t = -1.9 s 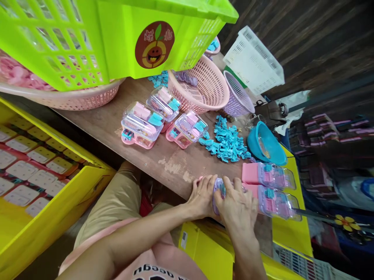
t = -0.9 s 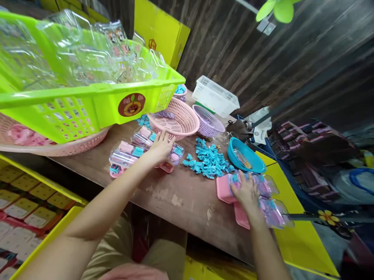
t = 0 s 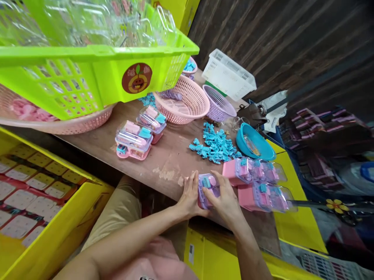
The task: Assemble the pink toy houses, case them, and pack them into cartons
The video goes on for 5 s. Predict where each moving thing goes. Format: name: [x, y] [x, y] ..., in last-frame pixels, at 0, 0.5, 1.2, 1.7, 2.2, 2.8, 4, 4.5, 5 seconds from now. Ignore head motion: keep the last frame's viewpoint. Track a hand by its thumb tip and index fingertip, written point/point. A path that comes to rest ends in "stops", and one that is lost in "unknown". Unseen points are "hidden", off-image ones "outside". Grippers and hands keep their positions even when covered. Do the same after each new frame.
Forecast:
pink toy house with clear case: [207, 191] [208, 193] [206, 188] [204, 188] [231, 202] [242, 199] stops
pink toy house with clear case: [134, 141] [134, 141] [134, 141] [134, 141] [137, 140] [189, 178] [204, 187] [202, 181] [204, 185]
left hand: [212, 216]/[198, 172] [213, 215]/[200, 173] [212, 210]/[203, 174] [213, 210]/[203, 174] [147, 140]/[131, 119] [189, 200]/[181, 170] [210, 208]/[200, 168] [207, 201]/[201, 170] [207, 209]/[199, 166]
right hand: [206, 187]/[210, 173] [206, 185]/[208, 175] [206, 187]/[207, 177] [205, 186]/[205, 178] [239, 191]/[242, 183] [198, 171]/[200, 158] [203, 178]/[203, 170] [199, 178]/[199, 175] [202, 177]/[203, 169]

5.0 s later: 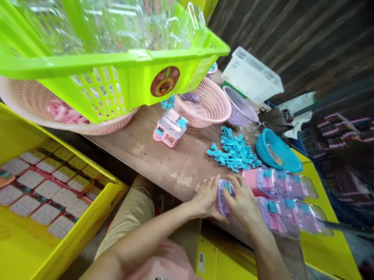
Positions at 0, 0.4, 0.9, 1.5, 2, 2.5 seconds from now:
pink toy house with clear case: [225, 197] [239, 186] [248, 186] stops
pink toy house with clear case: [171, 128] [175, 131] [202, 186] [213, 194] [213, 195] [211, 192]
left hand: [228, 223]/[220, 175] [179, 130]/[186, 111] [205, 213]/[201, 166] [219, 217]/[204, 172] [219, 219]/[206, 174] [218, 216]/[207, 174]
right hand: [224, 188]/[224, 179] [243, 177]/[247, 168] [210, 173]/[207, 163] [212, 183]/[212, 175] [212, 185]/[213, 176] [210, 185]/[212, 181]

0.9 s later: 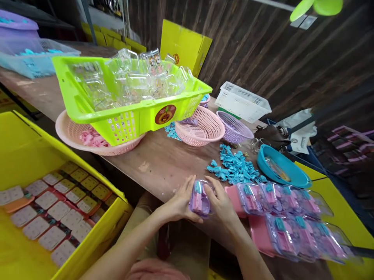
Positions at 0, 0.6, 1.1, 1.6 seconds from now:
pink toy house with clear case: [200, 198] [214, 207] [215, 209] [214, 205]
left hand: [205, 226]/[199, 179] [221, 233]/[204, 186] stops
right hand: [206, 184]/[204, 176] [209, 195]/[210, 187] [210, 197]/[210, 188] [208, 197]/[210, 194]

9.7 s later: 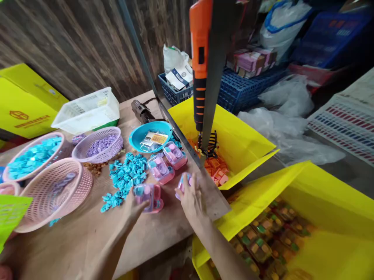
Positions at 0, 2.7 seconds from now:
pink toy house with clear case: [148, 198] [294, 251]
pink toy house with clear case: [186, 187] [304, 266]
left hand: [148, 199]/[137, 185] [290, 249]/[290, 235]
right hand: [179, 188]/[184, 174] [312, 263]/[320, 271]

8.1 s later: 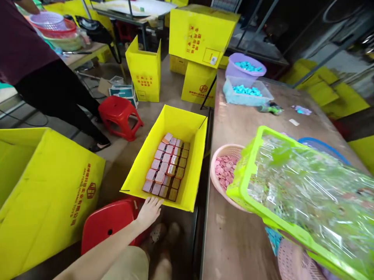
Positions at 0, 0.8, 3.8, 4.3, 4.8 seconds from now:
pink toy house with purple base: hidden hidden [181, 169] [181, 168] [186, 175]
pink toy house with purple base: hidden [153, 171] hidden hidden [250, 268]
pink toy house with purple base: hidden [171, 171] hidden hidden outside
left hand: [159, 208]/[164, 201] [155, 171]/[152, 169] [175, 168]/[173, 162] [174, 170]/[169, 162] [173, 164]/[178, 150]

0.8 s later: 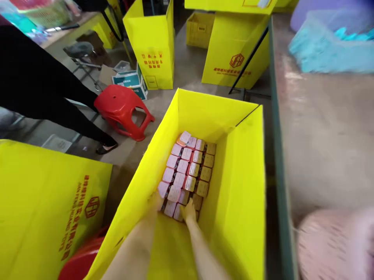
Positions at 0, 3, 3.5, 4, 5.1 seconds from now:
pink toy house with purple base: hidden [190, 182] [189, 183] [193, 222] hidden
pink toy house with purple base: hidden [203, 187] [202, 187] outside hidden
left hand: [164, 196]/[160, 190] [193, 184]/[191, 174] [192, 188]/[185, 175] [192, 234]/[203, 197] [169, 175]/[169, 166]
right hand: [183, 205]/[190, 198] [200, 188]/[208, 185] [199, 188]/[212, 187] outside [181, 185]/[193, 178]

